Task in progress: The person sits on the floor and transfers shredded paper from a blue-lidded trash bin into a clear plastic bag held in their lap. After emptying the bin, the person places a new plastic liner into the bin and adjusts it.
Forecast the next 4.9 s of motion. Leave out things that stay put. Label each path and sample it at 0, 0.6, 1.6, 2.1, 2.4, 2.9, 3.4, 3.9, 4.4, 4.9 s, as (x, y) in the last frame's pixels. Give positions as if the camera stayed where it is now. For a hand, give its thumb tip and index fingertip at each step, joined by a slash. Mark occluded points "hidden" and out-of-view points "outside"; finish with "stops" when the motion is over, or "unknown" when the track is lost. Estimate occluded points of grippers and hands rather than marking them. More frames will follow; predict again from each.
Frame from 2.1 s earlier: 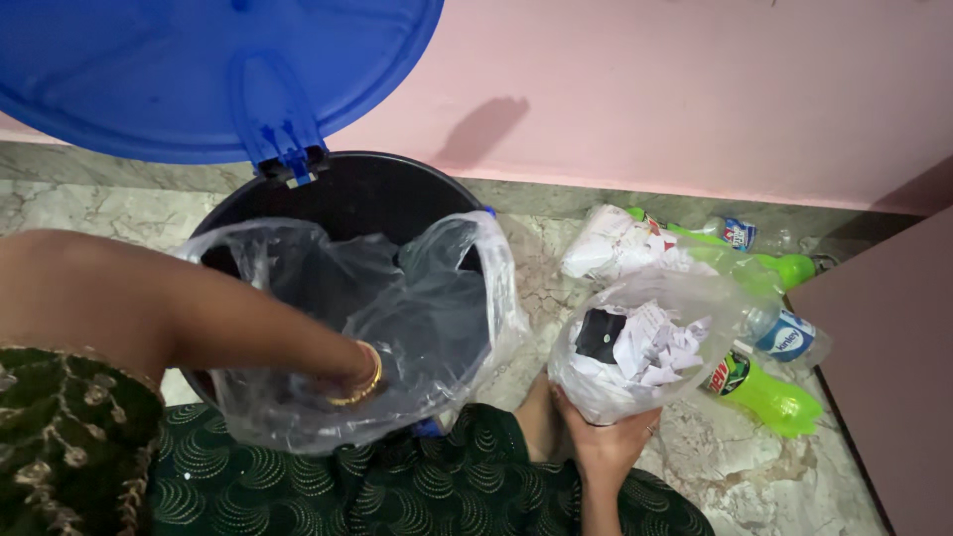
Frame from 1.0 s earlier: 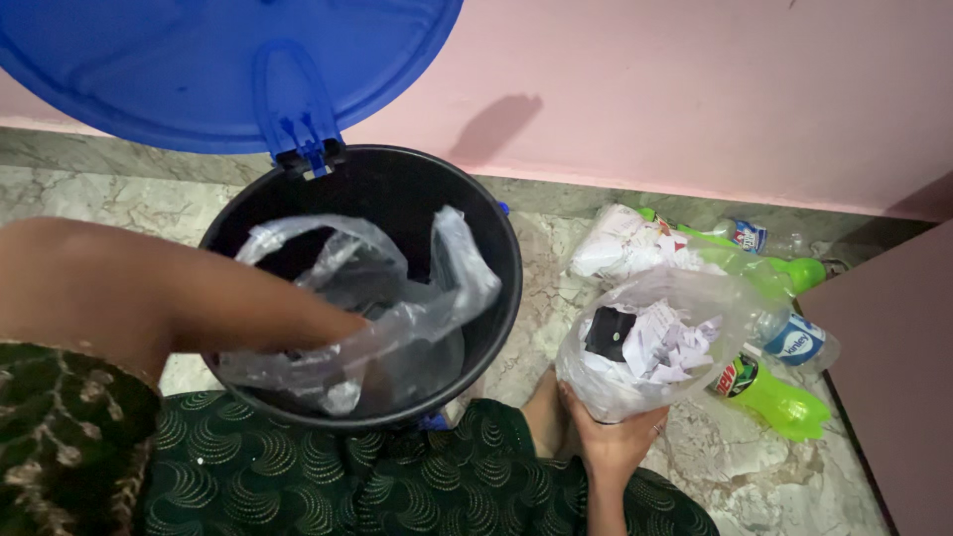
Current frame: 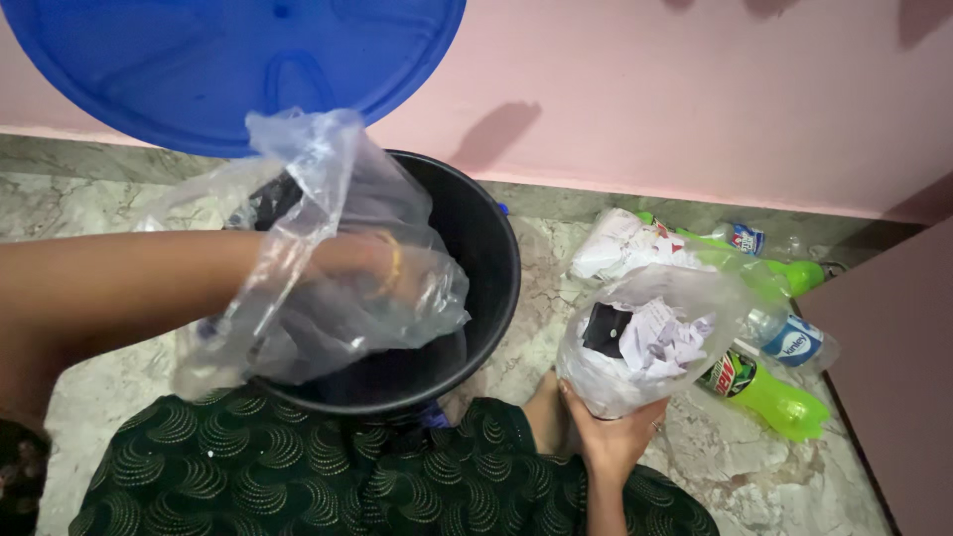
clear plastic bag of paper scraps: (645, 341) (643, 340) (645, 342) (643, 346) (643, 340) (640, 337) (635, 338) (626, 360) (634, 361) (644, 354)
clear plastic bin liner: (320, 261) (328, 280) (343, 292) (353, 296) (348, 290) stops
handful of white paper scraps: hidden hidden hidden hidden (363, 279) (382, 231) (602, 206) (685, 308) (666, 337) (660, 339)
left hand: (404, 323)/(450, 291) (384, 307)/(402, 283) (372, 340)/(382, 324) (390, 332)/(400, 318) (402, 299)/(407, 282) (427, 230)/(416, 236) (639, 209)/(623, 222) (705, 314)/(697, 288) (660, 350)/(659, 303) (623, 383)/(651, 368)

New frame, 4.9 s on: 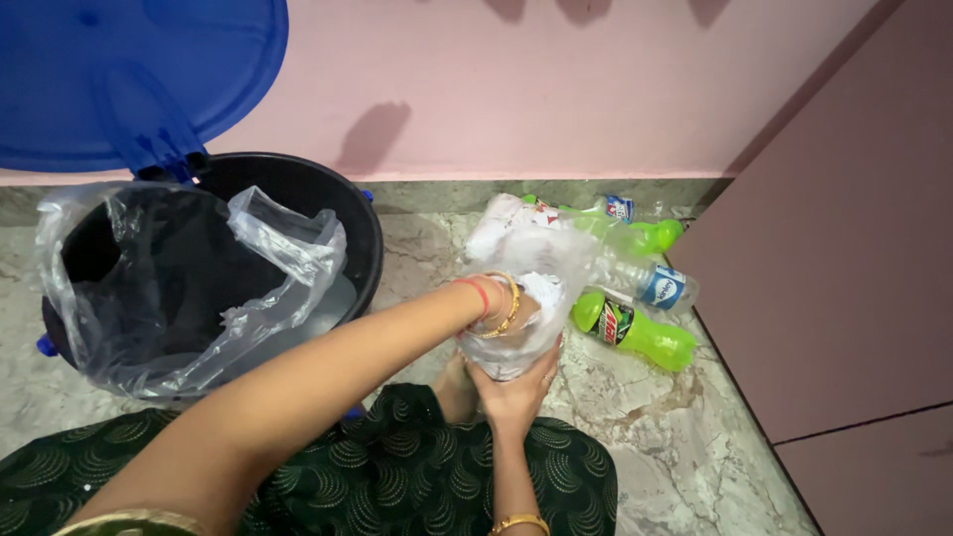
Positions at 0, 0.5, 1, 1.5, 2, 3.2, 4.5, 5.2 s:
left hand: (504, 341)/(530, 324) (516, 340)/(530, 330) (524, 330)/(528, 321) (511, 355)/(505, 346) (483, 332)/(497, 314) (532, 320)/(576, 269) (501, 326)/(508, 315) (528, 330)/(534, 319)

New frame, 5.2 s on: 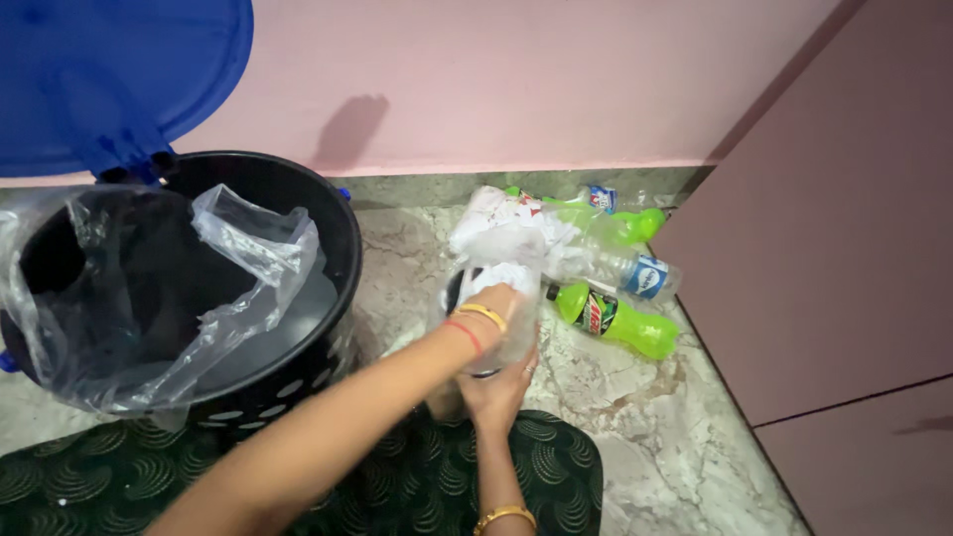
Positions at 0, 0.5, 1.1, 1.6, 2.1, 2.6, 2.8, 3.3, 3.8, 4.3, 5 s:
clear plastic bag of paper scraps: (494, 302) (480, 304) (481, 303) (477, 305) (467, 298) (457, 309) (454, 314) (404, 328) stops
clear plastic bin liner: (155, 298) (155, 298) (155, 298) (155, 298) (155, 298) (155, 298) (155, 298) (155, 298) (188, 313) (175, 322) (200, 321)
handful of white paper scraps: (503, 283) (491, 292) (491, 284) (487, 284) (477, 300) (469, 306) (469, 306) (422, 315) stops
left hand: (509, 322)/(515, 311) (479, 361)/(474, 363) (491, 324)/(510, 296) (490, 319)/(497, 297) (496, 364)/(482, 365) (471, 377)/(464, 371) (445, 372)/(446, 341) (153, 324)/(153, 296) (96, 319)/(95, 269) (58, 385)/(54, 325) (229, 407)/(96, 280)
right hand: (454, 366)/(537, 326) (471, 351)/(542, 322) (438, 363)/(535, 322) (439, 365)/(538, 326) (486, 347)/(529, 329) (478, 362)/(527, 331) (447, 372)/(529, 330) (324, 370)/(399, 305) (238, 354)/(312, 248) (290, 326)/(305, 278) (390, 376)/(378, 362)

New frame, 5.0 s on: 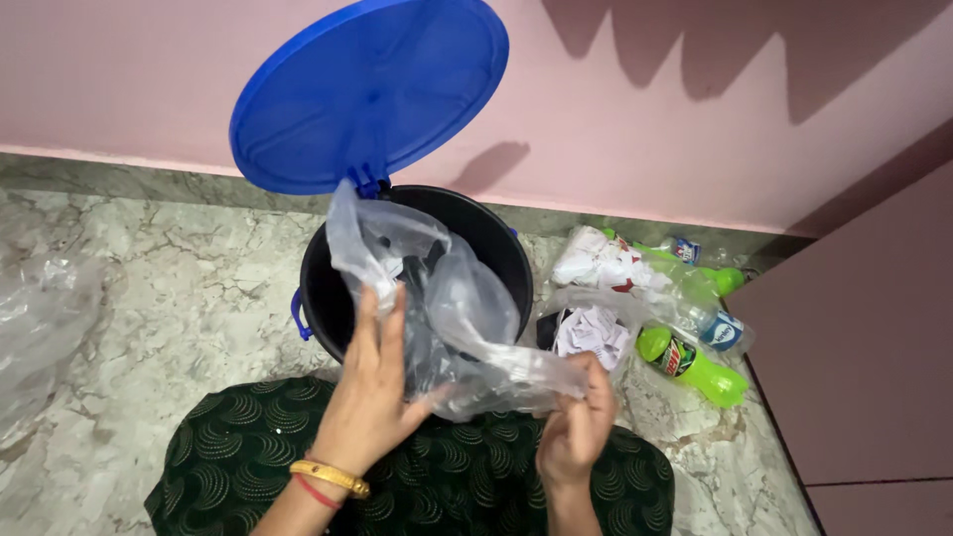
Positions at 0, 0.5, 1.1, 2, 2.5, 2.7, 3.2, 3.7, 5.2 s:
clear plastic bag of paper scraps: (587, 337) (587, 337) (587, 337) (587, 337) (587, 337) (587, 337) (587, 337) (587, 337) (631, 346)
clear plastic bin liner: (444, 320) (448, 324) (483, 320) (473, 344) (490, 315) (482, 326) (491, 340) (553, 342) (623, 331)
left hand: (452, 387)/(400, 282) (446, 369)/(438, 314) (450, 381)/(436, 309) (454, 393)/(457, 326) (464, 364)/(454, 322) (470, 373)/(460, 322) (493, 394)/(444, 298) (535, 380)/(515, 333) (610, 349)/(614, 331)
right hand: (566, 387)/(555, 375) (465, 388)/(467, 328) (480, 355)/(499, 315) (493, 369)/(486, 348) (529, 331)/(558, 292) (503, 317)/(514, 275) (525, 327)/(509, 307) (553, 397)/(675, 368) (566, 385)/(645, 362)

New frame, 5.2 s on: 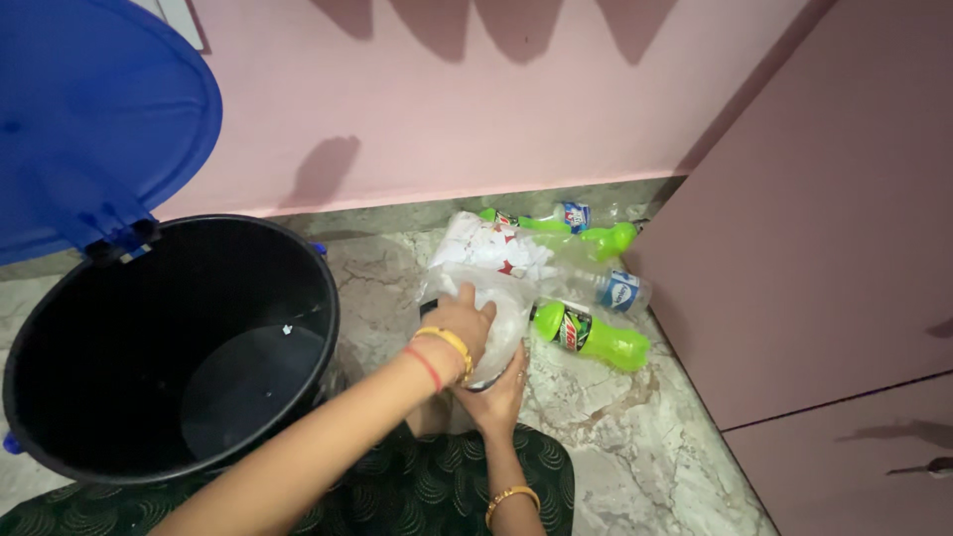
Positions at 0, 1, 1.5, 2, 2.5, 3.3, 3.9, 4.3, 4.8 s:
clear plastic bag of paper scraps: (481, 331) (479, 329) (478, 333) (480, 324) (468, 313) (406, 254) (421, 215) (404, 200) (404, 200)
left hand: (476, 335)/(480, 313) (479, 338)/(481, 324) (465, 365)/(478, 349) (500, 333)/(477, 323) (453, 340)/(440, 331) (375, 238)/(382, 239) (374, 229)/(378, 202) (364, 253)/(356, 222) (242, 286)/(220, 252)
right hand: (445, 382)/(521, 336) (451, 375)/(515, 344) (456, 374)/(494, 348) (440, 372)/(515, 333) (430, 376)/(499, 331) (383, 317)/(439, 282) (398, 280)/(433, 259) (388, 253)/(412, 234) (251, 280)/(270, 246)

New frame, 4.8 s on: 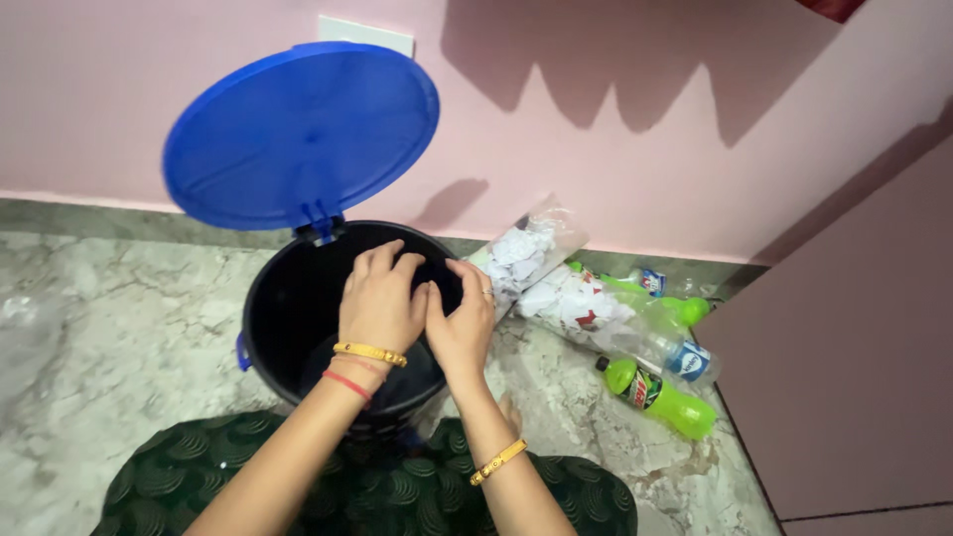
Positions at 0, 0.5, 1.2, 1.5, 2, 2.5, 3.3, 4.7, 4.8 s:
large clear plastic liner: (24, 342) (24, 342) (24, 342) (24, 342) (24, 342) outside (60, 426) (509, 339) (504, 337)
left hand: (427, 288)/(417, 259) (273, 314)/(256, 282) (53, 393)/(11, 369) (29, 425)/outside (16, 457)/(21, 439) (45, 405)/(55, 405) (104, 422)/(83, 381) (474, 335)/(489, 275) (459, 330)/(462, 268)
right hand: (432, 284)/(451, 261) (285, 305)/(297, 277) (56, 383)/(55, 359) (27, 425)/(23, 403) (55, 446)/(49, 425) (50, 458)/(96, 358) (303, 315)/(304, 285) (723, 384)/(693, 358) (740, 367)/(709, 356)

